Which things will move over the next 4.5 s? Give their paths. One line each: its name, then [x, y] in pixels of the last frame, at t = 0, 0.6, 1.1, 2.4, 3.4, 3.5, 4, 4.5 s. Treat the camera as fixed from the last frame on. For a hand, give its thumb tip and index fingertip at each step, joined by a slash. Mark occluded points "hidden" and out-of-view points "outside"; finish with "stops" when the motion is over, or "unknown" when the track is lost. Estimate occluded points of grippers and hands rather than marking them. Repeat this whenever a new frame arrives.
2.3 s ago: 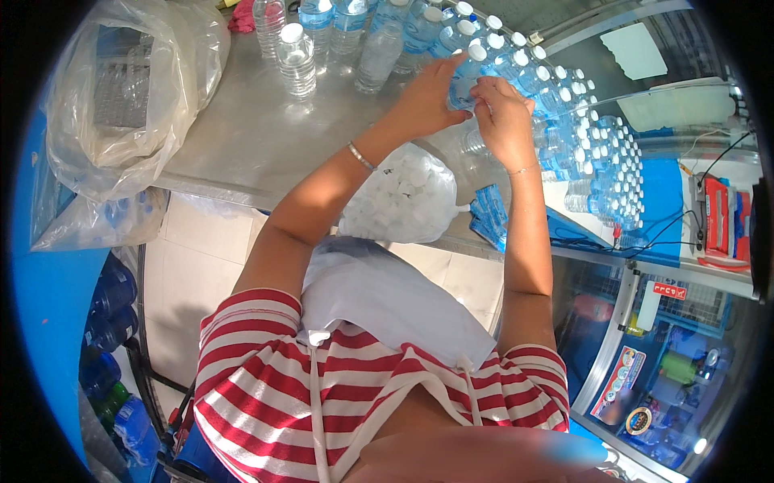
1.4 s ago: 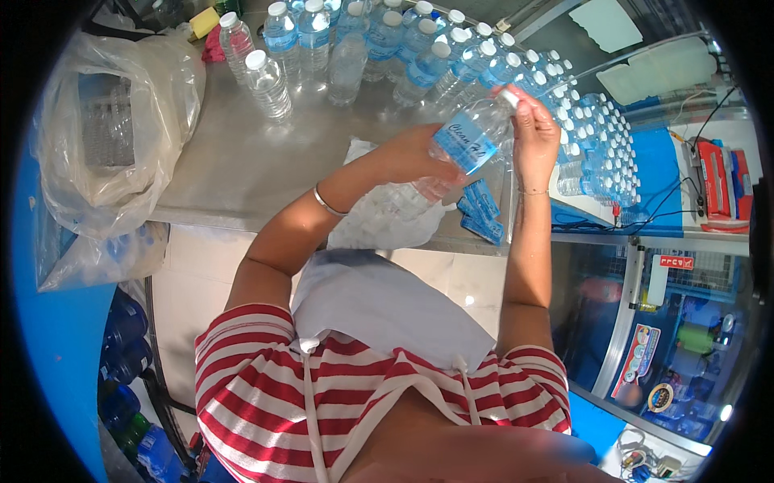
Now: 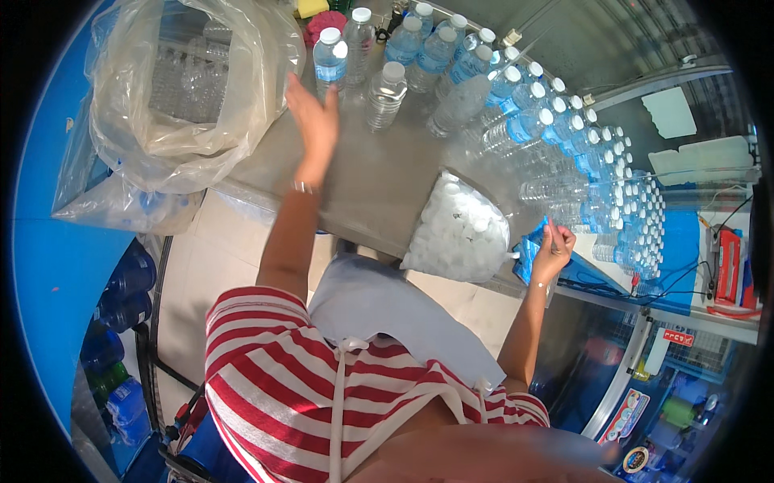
small clear water bottle with white cap: [386, 95] [386, 95] [390, 86] [399, 113] [382, 65] stops
small clear water bottle with white cap: [460, 106] hidden hidden hidden [462, 105] [458, 109] [442, 132] [421, 147]
blue label sleeve: [536, 242] [404, 106] [379, 88] [395, 114] [381, 69] stops
blue label sleeve: hidden hidden hidden hidden hidden hidden [422, 138] [201, 73]
white bottle cap: hidden hidden hidden hidden [469, 234] [477, 231] [475, 131] [471, 103]
left hand: [335, 91]/[291, 74] [402, 120]/[375, 105] [406, 108]/[383, 64] [395, 139]/[381, 99] [457, 134]/[447, 94] [454, 136]/[443, 97] [430, 156]/[423, 113] [209, 77]/[198, 69]
right hand: [543, 229]/[548, 220] [426, 100]/[430, 102] [391, 77]/[386, 58] [419, 78]/[425, 78] [469, 242]/[472, 230] [472, 239]/[478, 229] [477, 125]/[471, 121] [472, 106]/[466, 93]

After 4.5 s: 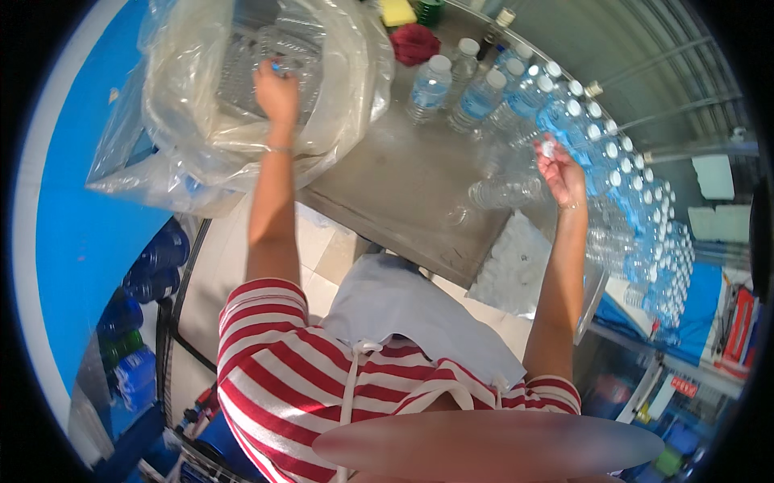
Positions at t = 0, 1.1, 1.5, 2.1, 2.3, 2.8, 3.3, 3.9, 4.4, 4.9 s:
small clear water bottle with white cap: [504, 192] [504, 192] [500, 191] [436, 147] stops
tall clear ribbed plastic bottle: hidden hidden hidden [530, 166] [534, 163] [550, 158] [555, 183] [535, 174] [538, 156] [537, 156]
blue label sleeve: [277, 68] [323, 159] [476, 188] hidden hidden hidden hidden [267, 235] [419, 204] [427, 205]
empty clear plastic bottle: [288, 66] [348, 97] hidden hidden hidden hidden hidden hidden hidden hidden
pair of empty clear bottles: hidden hidden hidden hidden hidden [274, 63] [279, 70] [335, 226] [459, 196] [455, 198]
white bottle cap: [548, 149] [533, 185] [531, 185] [446, 132] stops
left hand: [286, 73]/[273, 62] [358, 137]/[296, 130] [486, 220]/[476, 170] [438, 174]/[416, 136] [428, 167]/[413, 129] [293, 90]/[278, 74] [281, 87]/[263, 95] [283, 269]/[287, 242] [426, 216]/[437, 172] [436, 201]/[432, 161]
right hand: [549, 151]/[544, 136] [555, 143]/[569, 116] [497, 132]/[540, 83] [522, 165]/[559, 153] [546, 147]/[579, 140] [558, 151]/[585, 145] [547, 161]/[526, 161] [550, 156]/[564, 151] [551, 146]/[586, 145] [440, 196]/[444, 185]

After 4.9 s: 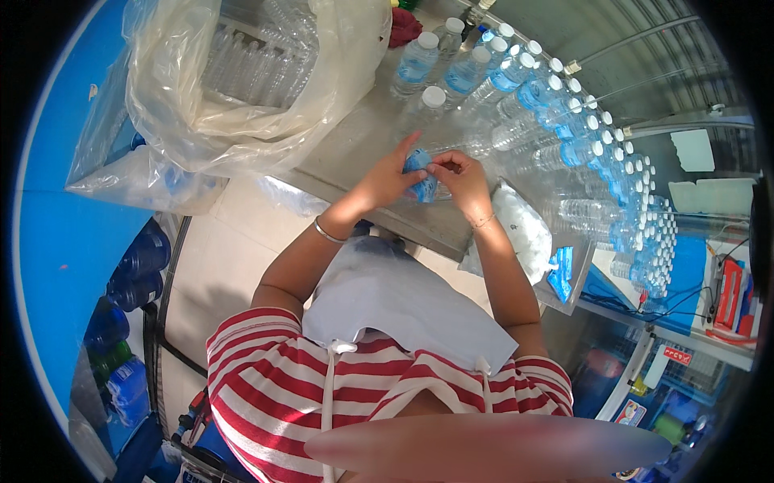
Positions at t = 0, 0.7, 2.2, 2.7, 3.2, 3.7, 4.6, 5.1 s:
small clear water bottle with white cap: [422, 112] [417, 115] [445, 133] [387, 82] stops
clear water bottle with white cap: hidden hidden hidden hidden hidden hidden outside [511, 87]
blue label sleeve: [420, 173] [412, 114] [437, 135] [384, 90] stops
blue label sleeve: hidden hidden hidden [558, 261] [491, 179] [462, 73] outside [509, 95]
white bottle cap: [433, 97] [431, 98] hidden [392, 63] stops
left hand: [426, 173]/[419, 135] [425, 134]/[407, 82] [424, 163]/[416, 119] [389, 110]/[367, 82] [486, 186]/[498, 175] [480, 95]/[445, 71] [479, 16]/outside [500, 145]/[511, 129]
right hand: [428, 168]/[432, 158] [419, 103]/[418, 86] [472, 111]/[474, 106] [560, 266]/[566, 260] [489, 200]/[493, 184] [493, 92]/[496, 88] outside [575, 45]/[552, 26]

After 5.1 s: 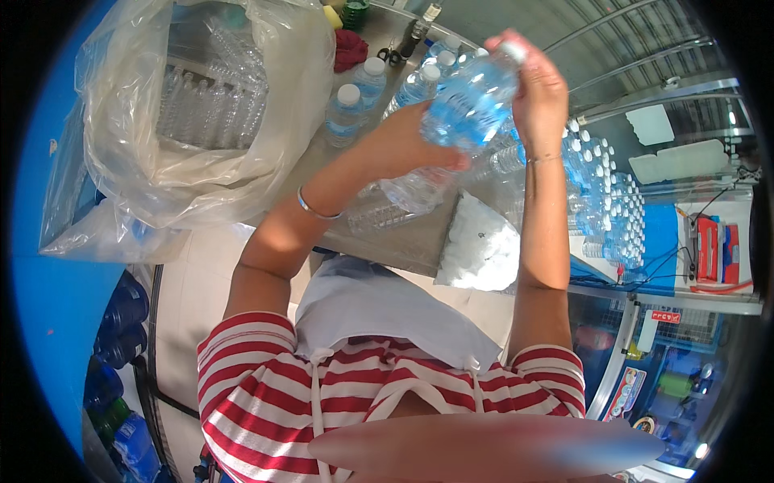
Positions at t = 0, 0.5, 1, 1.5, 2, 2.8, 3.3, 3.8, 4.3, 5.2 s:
small clear water bottle with white cap: [345, 115] [345, 115] [345, 115] [344, 115] [379, 78] [412, 70] [412, 70] [412, 70] hidden hidden
clear water bottle with white cap: [466, 111] [431, 200] [423, 160] [397, 118] [396, 120] [386, 121] [367, 68] [368, 54] hidden hidden
blue label sleeve: [343, 124] [343, 124] [343, 124] [340, 124] [375, 84] [417, 61] [417, 61] [417, 61] hidden hidden
blue label sleeve: [463, 117] [427, 202] [416, 164] [397, 119] [394, 124] [382, 129] [364, 75] [367, 58] hidden hidden
pair of empty clear bottles: [389, 214] [389, 214] [389, 214] [389, 214] [389, 214] [389, 214] [389, 214] [397, 196] [386, 210] [386, 210]
empty clear plastic bottle: hidden hidden hidden hidden hidden hidden hidden hidden [552, 243] [536, 192]
white bottle cap: [348, 94] [348, 94] [348, 94] [350, 94] [389, 55] [434, 37] [434, 37] [434, 37] hidden hidden
left hand: [460, 170]/[468, 149] [401, 242]/[408, 196] [411, 196]/[397, 148] [357, 150]/[325, 112] [377, 115]/[360, 71] [376, 148]/[366, 104] [364, 103]/[347, 66] [379, 99]/[356, 73] [528, 213]/[528, 178] [526, 203]/[519, 169]
right hand: [527, 58]/[502, 38] [474, 158]/[468, 164] [447, 117]/[457, 120] [396, 97]/[414, 88] [407, 131]/[444, 87] [378, 145]/[408, 100] [372, 125]/[387, 92] [425, 176]/[410, 152] [541, 253]/[563, 246] [528, 209]/[545, 205]

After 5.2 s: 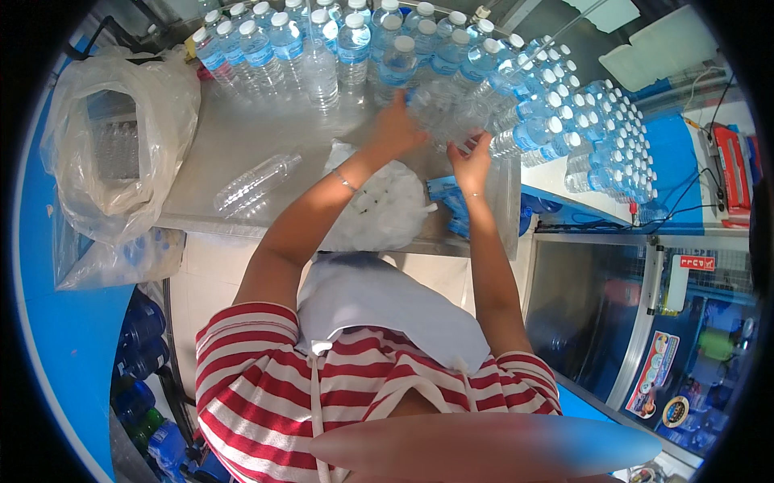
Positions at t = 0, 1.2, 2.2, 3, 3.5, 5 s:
blue label sleeve: hidden [387, 124] [436, 126] [385, 89] [381, 96] [299, 157]
white bottle cap: hidden hidden hidden hidden [394, 188] [311, 74]
left hand: [426, 133]/[404, 95] [390, 144]/[391, 140] [432, 130]/[441, 113] [365, 91]/[381, 68] [374, 100]/[368, 68] [290, 181]/[291, 151]
right hand: [450, 142]/[475, 131] [475, 108]/[489, 89] [463, 127]/[491, 105] [379, 196]/[384, 184] [386, 191]/[392, 179] [324, 83]/[316, 66]

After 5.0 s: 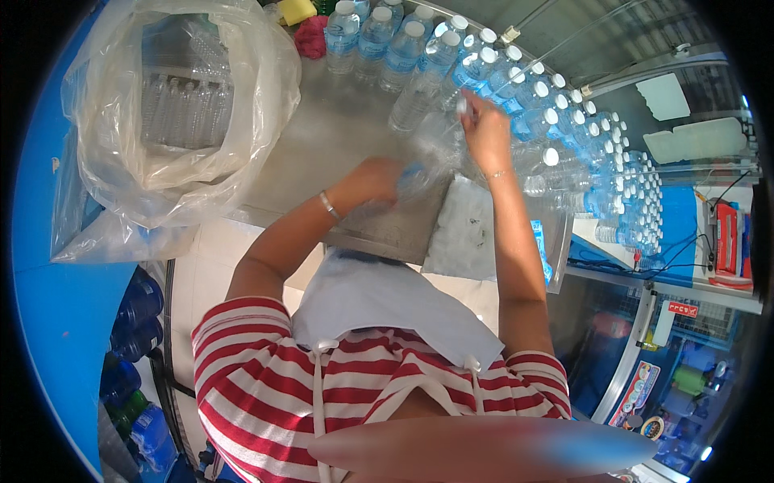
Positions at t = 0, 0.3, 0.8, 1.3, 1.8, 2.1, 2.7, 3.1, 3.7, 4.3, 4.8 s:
tall clear ribbed plastic bottle: [417, 97] [411, 103] [416, 102] [416, 102] [416, 102] [416, 102] [416, 102] [416, 102] [416, 102] [430, 84] [434, 90]
blue label sleeve: [411, 176] [424, 170] [446, 160] [340, 125] [268, 110] [239, 106] [284, 147] [339, 198] [399, 156] [429, 80] [427, 92]
empty clear ribbed bottle: [423, 163] [436, 148] [458, 122] [467, 121] [497, 144] [506, 144] [467, 121] [462, 118] [463, 118] hidden hidden
pair of empty clear bottles: hidden hidden hidden [206, 103] [221, 106] [221, 94] [173, 114] [370, 195] stops
white bottle cap: [462, 106] [453, 97] [435, 79] [435, 79] [435, 79] [435, 79] [435, 79] [435, 79] [435, 79] [437, 74] [468, 56]
left hand: [399, 198]/[400, 167] [467, 141]/[465, 114] [443, 171]/[440, 151] [209, 105]/[199, 98] [255, 114]/[248, 112] [250, 118]/[243, 121] [160, 181]/[143, 144] [330, 238]/[339, 193] [400, 144]/[410, 147] [437, 108]/[427, 55] [430, 131]/[419, 79]
right hand: [467, 117]/[461, 97] [422, 83]/[424, 58] [475, 102]/[515, 89] [485, 101]/[513, 92] [497, 121]/[479, 128] [497, 129]/[468, 137] [471, 109]/[501, 95] [466, 104]/[497, 92] [420, 156]/[423, 151] [437, 86]/[438, 69] [466, 65]/[463, 48]

